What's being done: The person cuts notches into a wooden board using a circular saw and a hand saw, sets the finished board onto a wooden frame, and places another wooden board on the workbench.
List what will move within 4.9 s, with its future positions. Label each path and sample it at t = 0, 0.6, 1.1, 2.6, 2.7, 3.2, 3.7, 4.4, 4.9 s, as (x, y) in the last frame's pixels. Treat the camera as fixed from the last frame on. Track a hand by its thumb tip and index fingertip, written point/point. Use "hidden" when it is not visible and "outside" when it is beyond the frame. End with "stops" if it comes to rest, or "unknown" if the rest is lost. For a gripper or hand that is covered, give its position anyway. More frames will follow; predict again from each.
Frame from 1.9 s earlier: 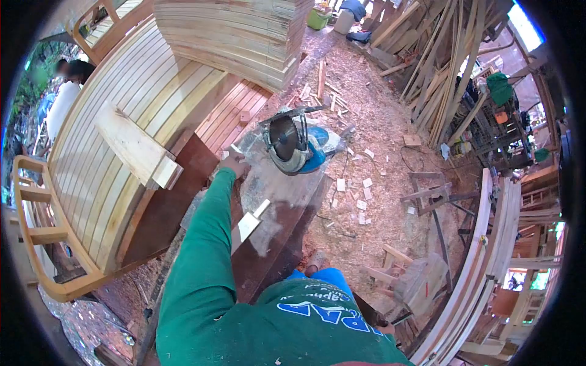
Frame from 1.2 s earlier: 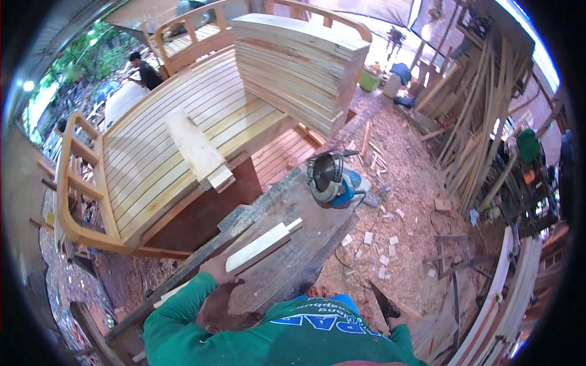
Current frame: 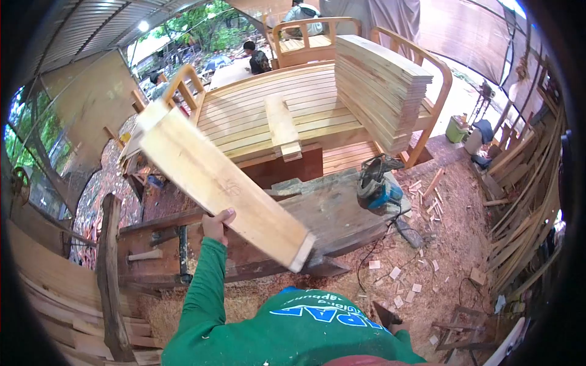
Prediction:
pale wooden board with notched ends: (224, 188) (260, 246) (260, 239) (245, 214) (246, 215) (240, 218) stops
hand saw: (386, 316) (392, 309) (378, 302) (429, 306) (452, 292) (422, 168) (298, 204) (300, 216) (292, 202)
left hand: (232, 212)/(226, 205) (246, 246)/(248, 245) (246, 224)/(250, 227) (251, 210)/(248, 197) (251, 210)/(248, 197) (252, 210)/(254, 193) (270, 202)/(274, 183) stops
right hand: (391, 323)/(394, 323) (397, 318)/(402, 317) (384, 315)/(389, 315) (423, 324)/(429, 327) (442, 319)/(448, 321) (407, 240)/(405, 246) (313, 240)/(321, 225) (314, 249)/(323, 237) (305, 232)/(311, 219)

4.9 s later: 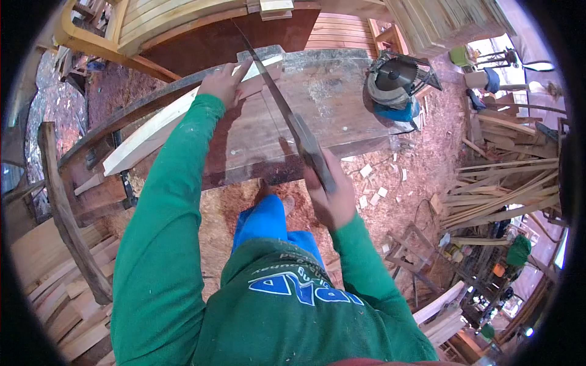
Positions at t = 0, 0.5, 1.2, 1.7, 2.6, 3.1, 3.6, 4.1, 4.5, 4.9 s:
pale wooden board with notched ends: (181, 112) (183, 110) (185, 110) (187, 105) (188, 102) (186, 109) (190, 102) (188, 104) (190, 99) (193, 99)
hand saw: (286, 112) (305, 155) (295, 131) (269, 77) (268, 69) (302, 149) (265, 68) (300, 131) (283, 96) (277, 83)
left hand: (237, 89)/(251, 57) (237, 89)/(251, 58) (238, 89)/(238, 61) stops
right hand: (309, 180)/(320, 152) (333, 232)/(345, 203) (316, 194)/(323, 167) (283, 128)/(293, 106) (276, 112)/(286, 90) (321, 216)/(333, 187) (279, 125)/(290, 101) (314, 198)/(329, 166) (295, 152)/(307, 126) (283, 130)/(294, 109)

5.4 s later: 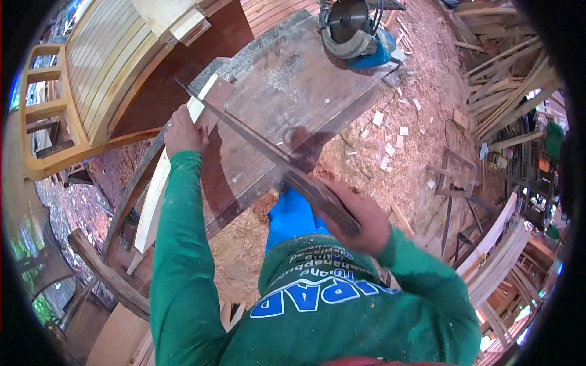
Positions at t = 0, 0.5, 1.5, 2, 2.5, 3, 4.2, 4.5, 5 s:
hand saw: (273, 157) (206, 105) (247, 132) (225, 114) (226, 117) (252, 117) (271, 130) (302, 105) (334, 120)
left hand: (202, 124)/(183, 107) (203, 125)/(184, 105) (203, 126)/(184, 107) (201, 126)/(185, 109) (203, 127)/(185, 110) (204, 126)/(185, 108) (202, 127)/(184, 107) (215, 126)/(205, 102) (320, 151)/(313, 126)
right hand: (323, 219)/(325, 181) (250, 150)/(249, 121) (298, 182)/(288, 145) (278, 167)/(266, 128) (282, 168)/(267, 131) (299, 164)/(286, 128) (326, 185)/(319, 153) (352, 196)/(353, 159) (366, 222)/(380, 187)

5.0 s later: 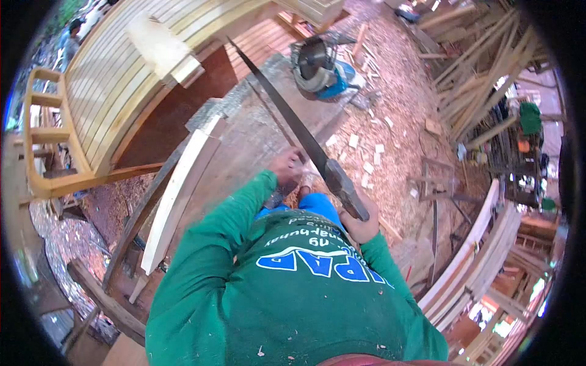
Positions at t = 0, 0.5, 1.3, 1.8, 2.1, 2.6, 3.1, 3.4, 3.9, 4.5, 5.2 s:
pale wooden board with notched ends: (183, 188) (174, 195) (209, 199) (202, 204) (172, 199) (167, 198) (161, 205) (165, 201) (166, 199) (164, 197) (167, 194)
hand saw: (305, 139) (275, 119) (292, 107) (258, 125) (253, 120) (240, 151) (235, 168) (242, 176) (237, 171) (237, 168) (207, 144)
left hand: (300, 169)/(292, 149) (190, 196)/(169, 176) (223, 207)/(203, 175) (218, 213)/(210, 170) (197, 181)/(182, 160) (184, 182)/(171, 161) (193, 163)/(188, 136) (195, 162)/(190, 136) (195, 162)/(190, 136) (196, 162)/(187, 139) (197, 161)/(183, 146)
right hand: (341, 212)/(347, 183) (325, 191)/(326, 158) (336, 183)/(338, 153) (315, 191)/(314, 159) (313, 193)/(310, 159) (290, 200)/(287, 170) (281, 206)/(278, 180) (288, 217)/(287, 191) (277, 207)/(273, 182) (275, 202)/(270, 177) (238, 177)/(233, 156)

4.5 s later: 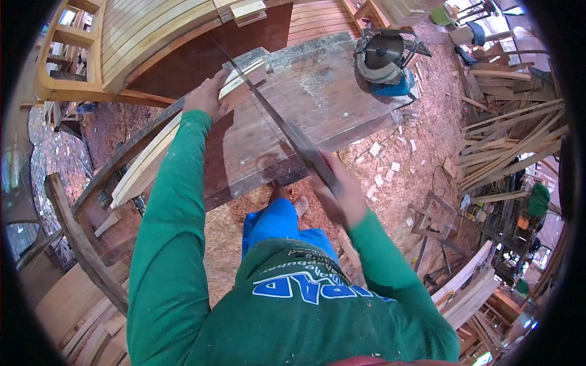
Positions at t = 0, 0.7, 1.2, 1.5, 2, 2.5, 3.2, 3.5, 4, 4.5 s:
pale wooden board with notched ends: (174, 130) (176, 128) (178, 119) (183, 117) (187, 111) stops
hand saw: (281, 124) (249, 85) (276, 126) (258, 111) (243, 89) (241, 89) (258, 108) (255, 105) (260, 110) (256, 106)
right hand: (311, 179)/(315, 149) (276, 136)/(279, 110) (309, 188)/(317, 155) (289, 157)/(296, 127) (276, 139)/(285, 110) (280, 141)/(285, 108) (294, 156)/(296, 117) (293, 156)/(294, 117) (298, 161)/(299, 122) (294, 157)/(297, 117)

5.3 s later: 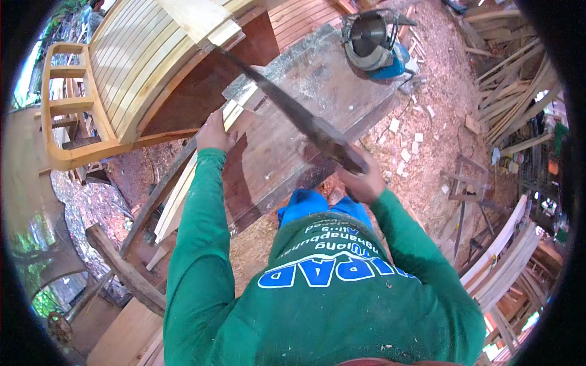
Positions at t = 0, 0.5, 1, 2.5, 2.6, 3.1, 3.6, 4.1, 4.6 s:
pale wooden board with notched ends: (194, 165) (194, 176) (198, 169) (271, 81) (271, 69) (215, 40) (176, 5) (179, 9) (181, 9)
hand saw: (295, 112) (350, 101) (335, 81) (340, 79) stops
left hand: (234, 133)/(220, 113) (252, 107)/(240, 99) (208, 168)/(198, 153) (327, 86)/(302, 74) (321, 70)/(301, 59) (196, 111)/(194, 114) (195, 125)/(193, 130) stops
right hand: (337, 173)/(338, 143) (368, 152)/(373, 128) (357, 149)/(360, 114) (391, 140)/(378, 144) (384, 133)/(370, 139) (320, 81)/(305, 92) (227, 15)/(224, 19) (221, 27)/(224, 33) (220, 26)/(223, 34)

